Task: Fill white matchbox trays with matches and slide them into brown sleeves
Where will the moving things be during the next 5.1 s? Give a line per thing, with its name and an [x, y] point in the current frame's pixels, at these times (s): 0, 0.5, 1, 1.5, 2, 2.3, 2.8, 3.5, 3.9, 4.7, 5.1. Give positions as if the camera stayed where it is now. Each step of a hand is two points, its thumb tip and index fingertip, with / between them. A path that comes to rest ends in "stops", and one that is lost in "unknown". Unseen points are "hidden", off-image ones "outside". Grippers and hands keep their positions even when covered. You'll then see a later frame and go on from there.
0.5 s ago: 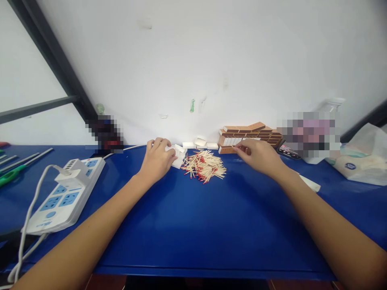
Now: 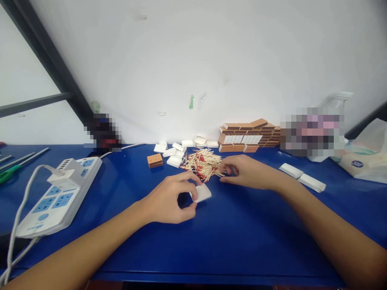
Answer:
white matchbox tray: [202, 193] [193, 193] [202, 208] [200, 208] [199, 208] [199, 204] [199, 200] [193, 188] [192, 185] stops
white matchbox tray: [291, 170] [279, 164] [180, 154] stops
white matchbox tray: [312, 183] [312, 183] [312, 183] [303, 179] [197, 143] stops
small bunch of red-tipped matches: hidden hidden hidden hidden hidden hidden hidden [201, 166] [195, 180] [193, 184] [194, 184]
left hand: [194, 201]/[195, 200] [188, 201]/[188, 198] [199, 219]/[198, 210] [198, 220]/[196, 210] [198, 221]/[204, 202] [198, 217]/[205, 191] [197, 212]/[204, 188] [191, 195]/[194, 174] [191, 193]/[191, 174] [191, 191]/[192, 169] [192, 191]/[192, 170]
right hand: [220, 176]/[224, 175] [271, 167]/[283, 162] [181, 157]/[179, 145] [283, 176]/[291, 172] [199, 141]/[195, 132] [210, 151]/[206, 148] [206, 162]/[204, 165] [203, 166]/[200, 166] [196, 182]/[191, 183] [197, 182]/[200, 188] [199, 173]/[202, 178]

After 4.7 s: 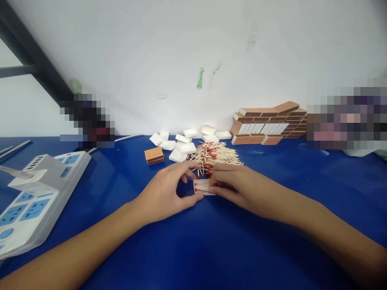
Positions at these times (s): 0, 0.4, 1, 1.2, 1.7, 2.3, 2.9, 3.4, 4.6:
small bunch of red-tipped matches: hidden hidden hidden hidden [219, 158] [221, 158] [207, 175] [202, 185] [204, 186]
right hand: [209, 186]/[212, 192] [212, 174]/[215, 180] [222, 161]/[221, 160] [221, 162]/[223, 160] [221, 161]/[219, 161] [222, 159]/[222, 161] [209, 178]/[207, 179] [205, 189]/[204, 189] [211, 179]/[208, 185]

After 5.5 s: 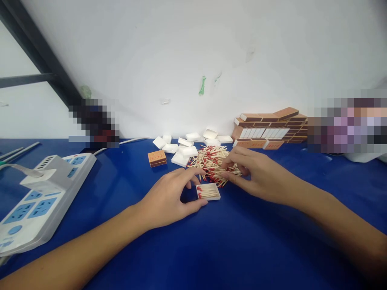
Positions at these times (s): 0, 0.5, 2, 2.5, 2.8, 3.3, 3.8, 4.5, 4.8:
small bunch of red-tipped matches: [223, 170] [217, 175] [207, 191] [208, 191] [210, 191] hidden hidden hidden hidden
small bunch of red-tipped matches: hidden hidden hidden hidden hidden [226, 180] [223, 178] [221, 172] [220, 170]
right hand: [225, 172]/[227, 173] [222, 174]/[219, 177] [213, 192]/[212, 197] [211, 188]/[214, 194] [229, 171]/[227, 176] [227, 180]/[227, 183] [224, 178]/[227, 182] [224, 171]/[226, 176] [224, 169]/[227, 175]

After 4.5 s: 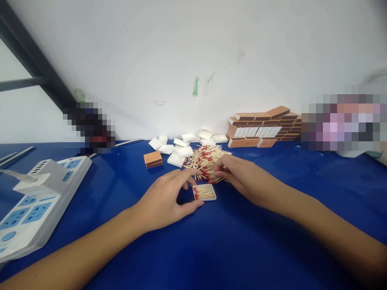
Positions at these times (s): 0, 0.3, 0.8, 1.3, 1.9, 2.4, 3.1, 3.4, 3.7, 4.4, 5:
small bunch of red-tipped matches: [214, 172] [213, 171] [202, 190] [204, 192] hidden hidden hidden hidden hidden hidden hidden
pair of red-tipped matches: hidden [226, 191] [226, 191] [226, 191] [225, 191] [223, 192] [220, 192] [219, 186] [215, 184] [206, 195] hidden
right hand: [217, 171]/[219, 176] [217, 170]/[220, 175] [207, 190]/[207, 194] [230, 190]/[221, 188] [225, 192]/[239, 195] [227, 192]/[234, 199] [222, 190]/[230, 196] [222, 184]/[231, 191] [220, 183]/[225, 188] [211, 193]/[213, 195] [250, 165]/[252, 169]

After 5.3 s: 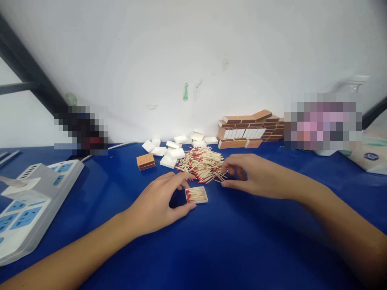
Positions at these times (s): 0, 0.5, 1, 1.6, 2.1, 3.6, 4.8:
small bunch of red-tipped matches: hidden [222, 178] [227, 171] [218, 176] [219, 177] [219, 180] [198, 197]
left hand: [193, 204]/[195, 180] [193, 204]/[195, 180] [193, 205]/[195, 180] [193, 205]/[195, 181] [192, 204]/[196, 180] [193, 204]/[196, 181] [195, 209]/[198, 170]
right hand: [223, 183]/[230, 178] [223, 180]/[228, 180] [226, 172]/[233, 177] [219, 177]/[225, 180] [222, 177]/[228, 182] [222, 178]/[227, 183] [200, 198]/[205, 200]

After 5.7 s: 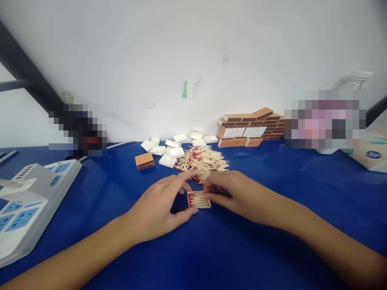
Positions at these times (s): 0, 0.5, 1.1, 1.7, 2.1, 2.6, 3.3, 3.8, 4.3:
small bunch of red-tipped matches: hidden hidden hidden [220, 171] [220, 170] [215, 172] [213, 175] [200, 195] [198, 197]
right hand: [205, 195]/[210, 201] [206, 195]/[207, 200] [203, 195]/[206, 201] [224, 172]/[228, 173] [222, 171]/[229, 175] [216, 173]/[223, 177] [216, 176]/[221, 180] [207, 196]/[210, 200] [209, 195]/[214, 201]

